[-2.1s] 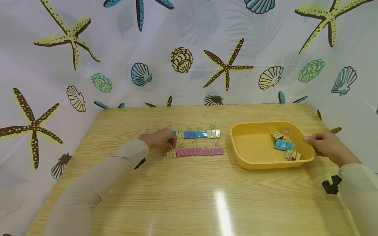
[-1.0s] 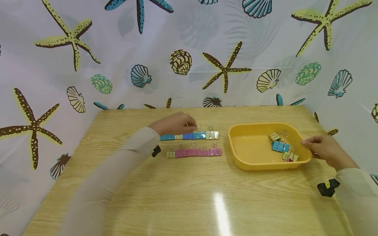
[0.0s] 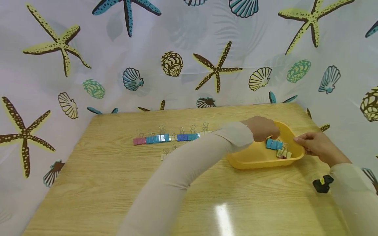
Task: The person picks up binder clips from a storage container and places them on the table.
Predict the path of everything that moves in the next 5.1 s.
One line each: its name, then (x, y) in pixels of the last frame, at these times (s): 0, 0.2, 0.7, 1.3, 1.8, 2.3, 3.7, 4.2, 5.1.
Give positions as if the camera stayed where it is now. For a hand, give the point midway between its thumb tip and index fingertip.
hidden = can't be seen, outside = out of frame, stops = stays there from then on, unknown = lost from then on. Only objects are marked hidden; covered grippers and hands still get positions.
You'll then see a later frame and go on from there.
small pink binder clip: (282, 157) (282, 157) hidden hidden (272, 157) (267, 149) (177, 138) (156, 151) (156, 156)
left hand: (266, 138) (276, 142) (280, 154) (278, 152) (272, 148) (264, 146) (181, 131) (161, 143) (161, 148)

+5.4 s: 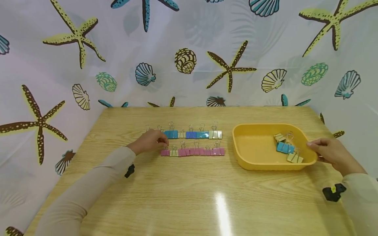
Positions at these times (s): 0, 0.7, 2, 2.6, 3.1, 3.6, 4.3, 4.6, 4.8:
left hand: (170, 145) (171, 144) (274, 137) (291, 146) (289, 155) (293, 155) (297, 156) (298, 152) (296, 150)

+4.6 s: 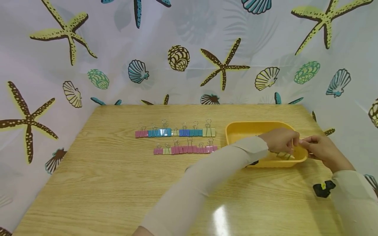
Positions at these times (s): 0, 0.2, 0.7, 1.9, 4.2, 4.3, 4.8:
medium yellow binder clip: (285, 155) (284, 154) (272, 148) (172, 140) (147, 151) stops
left hand: (289, 150) (287, 148) (277, 140) (175, 131) (166, 129) (175, 125) (226, 118)

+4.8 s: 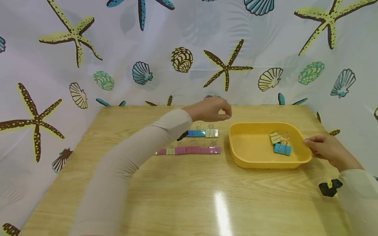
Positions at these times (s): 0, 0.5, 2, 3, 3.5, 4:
large blue binder clip: (282, 149) (282, 149) (284, 152) (281, 155) (280, 150) (262, 142)
left hand: (229, 119) (261, 122) (280, 145) (285, 140) (285, 135) (267, 126)

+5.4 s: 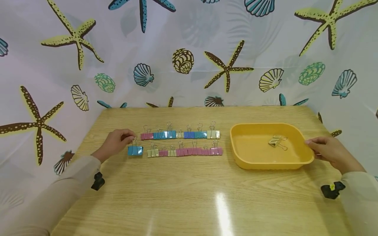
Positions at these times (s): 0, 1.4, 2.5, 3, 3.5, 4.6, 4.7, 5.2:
large yellow binder clip: (275, 141) (275, 141) (275, 141) (275, 141) hidden hidden hidden (287, 146)
left hand: (139, 136) (144, 139) (245, 118) (282, 125) (283, 142) (280, 143) (282, 141) (289, 136)

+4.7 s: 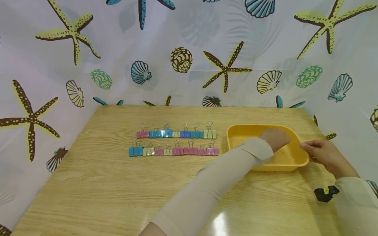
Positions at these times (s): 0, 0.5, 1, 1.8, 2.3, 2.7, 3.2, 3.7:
large yellow binder clip: hidden (283, 147) (291, 143) (202, 131) (134, 135) (118, 153) (122, 152) (122, 152)
left hand: (278, 143) (285, 138) (291, 133) (206, 119) (141, 123) (125, 139) (129, 140) (130, 140)

